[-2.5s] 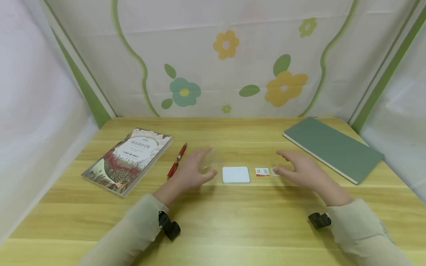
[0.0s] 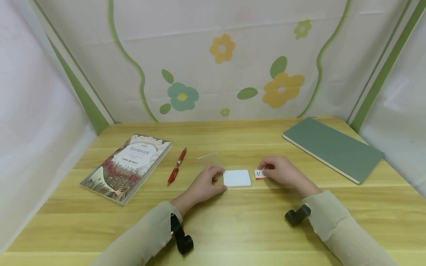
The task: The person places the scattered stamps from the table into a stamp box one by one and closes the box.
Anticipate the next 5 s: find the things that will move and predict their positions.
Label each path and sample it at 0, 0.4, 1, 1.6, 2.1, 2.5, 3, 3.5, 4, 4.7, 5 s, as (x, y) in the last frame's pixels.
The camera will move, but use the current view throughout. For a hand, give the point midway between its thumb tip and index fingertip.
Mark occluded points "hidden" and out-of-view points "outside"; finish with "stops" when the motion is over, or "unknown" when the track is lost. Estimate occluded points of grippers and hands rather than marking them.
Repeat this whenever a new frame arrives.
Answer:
white stamp with red stripe: (262, 174) (258, 171) (242, 173) (232, 178) stops
right hand: (262, 172) (259, 167) (244, 170) (233, 175) (232, 176) (232, 176) (233, 173) (256, 162) (273, 167) (278, 174) (278, 175)

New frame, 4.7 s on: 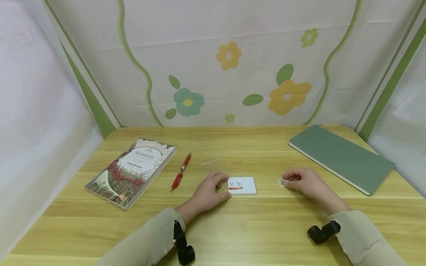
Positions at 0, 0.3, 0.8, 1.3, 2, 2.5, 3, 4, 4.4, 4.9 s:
small beige stamp with dark picture: (284, 182) (284, 182) (284, 182) (283, 181) (268, 180) (256, 181) (250, 184) stops
left hand: (230, 187) (231, 188) (231, 188) (230, 188) (231, 188) (231, 188) (231, 188) (230, 188) (230, 188) (222, 176)
right hand: (284, 182) (284, 183) (286, 183) (286, 180) (271, 178) (258, 179) (251, 182) (249, 183) (250, 178) (242, 165)

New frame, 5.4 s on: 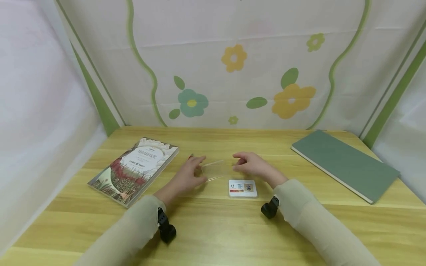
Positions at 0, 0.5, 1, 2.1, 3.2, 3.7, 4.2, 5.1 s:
clear plastic box lid: (215, 170) (216, 170) (215, 169) (217, 170) (239, 173) (242, 182) (242, 186) (242, 188)
left hand: (206, 168) (205, 172) (206, 173) (209, 172) (226, 176) (232, 182) (233, 187) (233, 190)
right hand: (233, 163) (225, 167) (224, 168) (226, 168) (248, 176) (253, 184) (253, 189) (251, 191)

